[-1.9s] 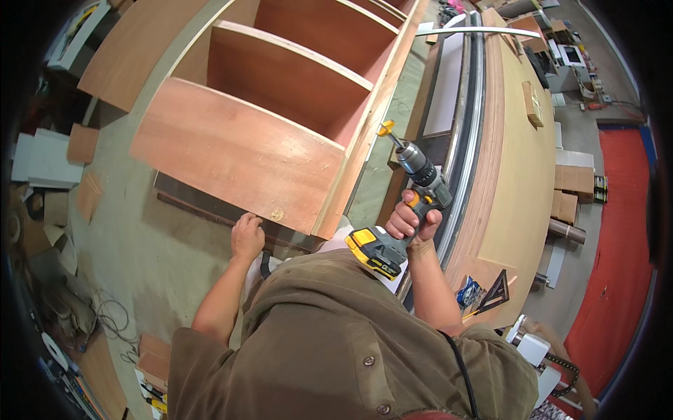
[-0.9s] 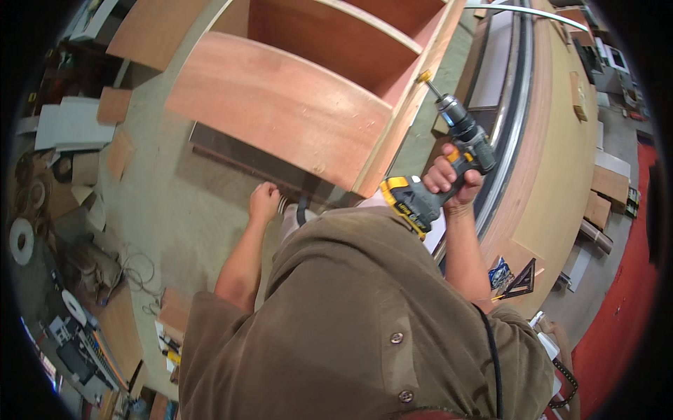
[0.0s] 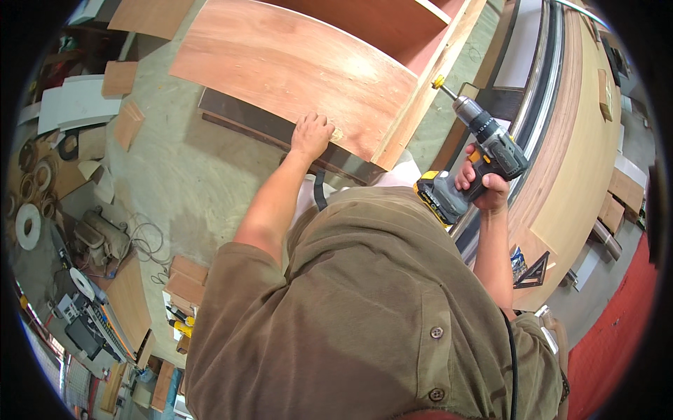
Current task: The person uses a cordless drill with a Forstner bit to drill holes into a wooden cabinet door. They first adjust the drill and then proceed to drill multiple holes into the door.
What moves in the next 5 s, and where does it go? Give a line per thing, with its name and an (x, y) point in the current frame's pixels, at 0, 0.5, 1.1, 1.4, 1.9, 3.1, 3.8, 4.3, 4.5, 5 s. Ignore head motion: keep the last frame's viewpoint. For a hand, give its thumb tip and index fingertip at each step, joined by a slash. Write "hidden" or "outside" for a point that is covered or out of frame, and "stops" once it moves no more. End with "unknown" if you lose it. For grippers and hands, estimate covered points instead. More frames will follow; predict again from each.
grey and yellow cordless drill with Forstner bit: (492, 143) (455, 143) (429, 144) (417, 142) (392, 147) (359, 145) (357, 142) (355, 143) (355, 146) (352, 152)
left hand: (328, 134)/(328, 132) (335, 138)/(338, 134) (300, 150)/(294, 153) (333, 137)/(326, 146) (345, 151)/(340, 163) (381, 147)/(370, 131) (381, 140)/(363, 129) (375, 137)/(360, 130) (370, 142)/(360, 134) (377, 160)/(364, 138)
right hand: (486, 180)/(468, 147) (455, 186)/(443, 152) (433, 180)/(431, 166) (425, 178)/(424, 165) (409, 173)/(402, 157) (386, 166)/(379, 144) (389, 162)/(374, 145) (385, 161)/(375, 148) (386, 166)/(381, 156) (377, 179)/(378, 159)

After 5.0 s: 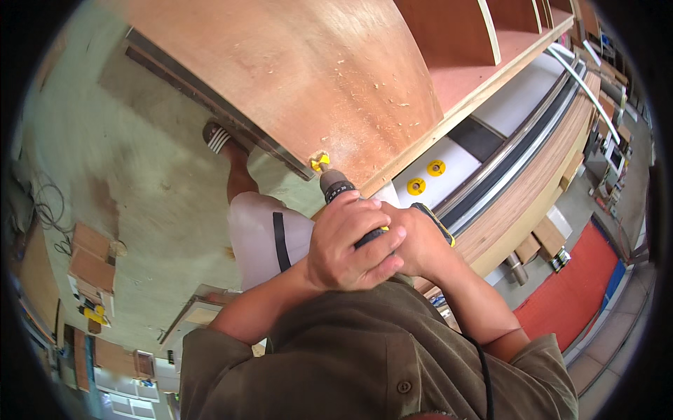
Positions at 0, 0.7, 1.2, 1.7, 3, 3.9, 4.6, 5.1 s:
grey and yellow cordless drill with Forstner bit: (352, 213) (348, 216) (349, 214) (346, 211) (358, 211) (352, 208) (358, 211) (367, 224)
left hand: (402, 265)/(401, 234) (387, 270)/(381, 257) (379, 267)/(370, 253) (380, 265)/(373, 253) (400, 259)/(400, 244) (398, 259)/(401, 243) (403, 275)/(397, 250) (391, 274)/(398, 253)
right hand: (370, 252)/(374, 218) (369, 258)/(374, 232) (366, 252)/(371, 232) (360, 257)/(366, 234) (376, 257)/(384, 225) (373, 266)/(369, 233) (372, 267)/(373, 236) (379, 253)/(375, 224)

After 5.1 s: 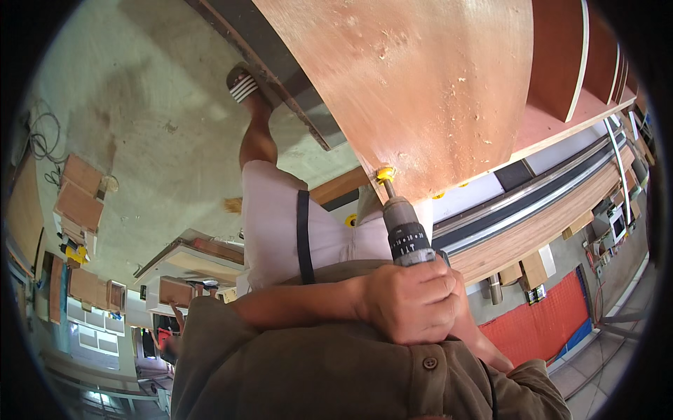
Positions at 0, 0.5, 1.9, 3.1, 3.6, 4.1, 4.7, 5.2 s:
left hand: (429, 322)/(445, 309) (443, 321)/(445, 307) (442, 320)/(452, 314) (441, 322)/(445, 313) (446, 320)/(452, 310) (449, 317)/(459, 312) (450, 313)/(462, 303) (451, 311)/(462, 304)
right hand: (413, 285)/(416, 253) (410, 293)/(416, 259) (426, 289)/(427, 253) (414, 290)/(420, 257) (426, 285)/(428, 255) (438, 290)/(438, 248) (439, 289)/(438, 251) (443, 287)/(442, 248)

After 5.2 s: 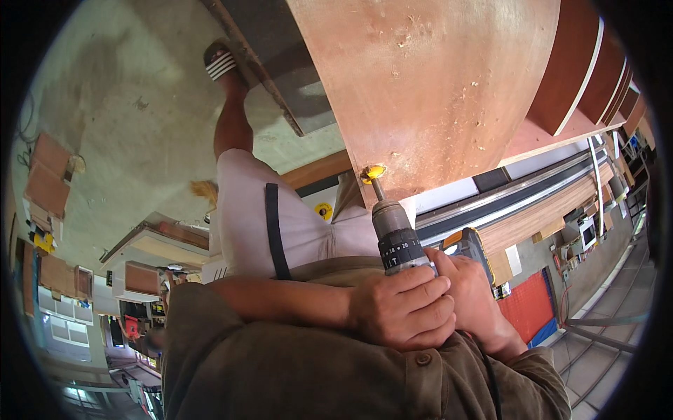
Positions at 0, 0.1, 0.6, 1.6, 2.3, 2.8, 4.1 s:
grey and yellow cordless drill with Forstner bit: (407, 265) (404, 262) (407, 265) (402, 265) (405, 262) (401, 265) (427, 291)
right hand: (425, 293)/(426, 254) (423, 293)/(426, 254) (414, 288)/(418, 257) (417, 290)/(419, 258) (414, 291)/(418, 262) (412, 298)/(415, 264) (404, 319)/(412, 303)

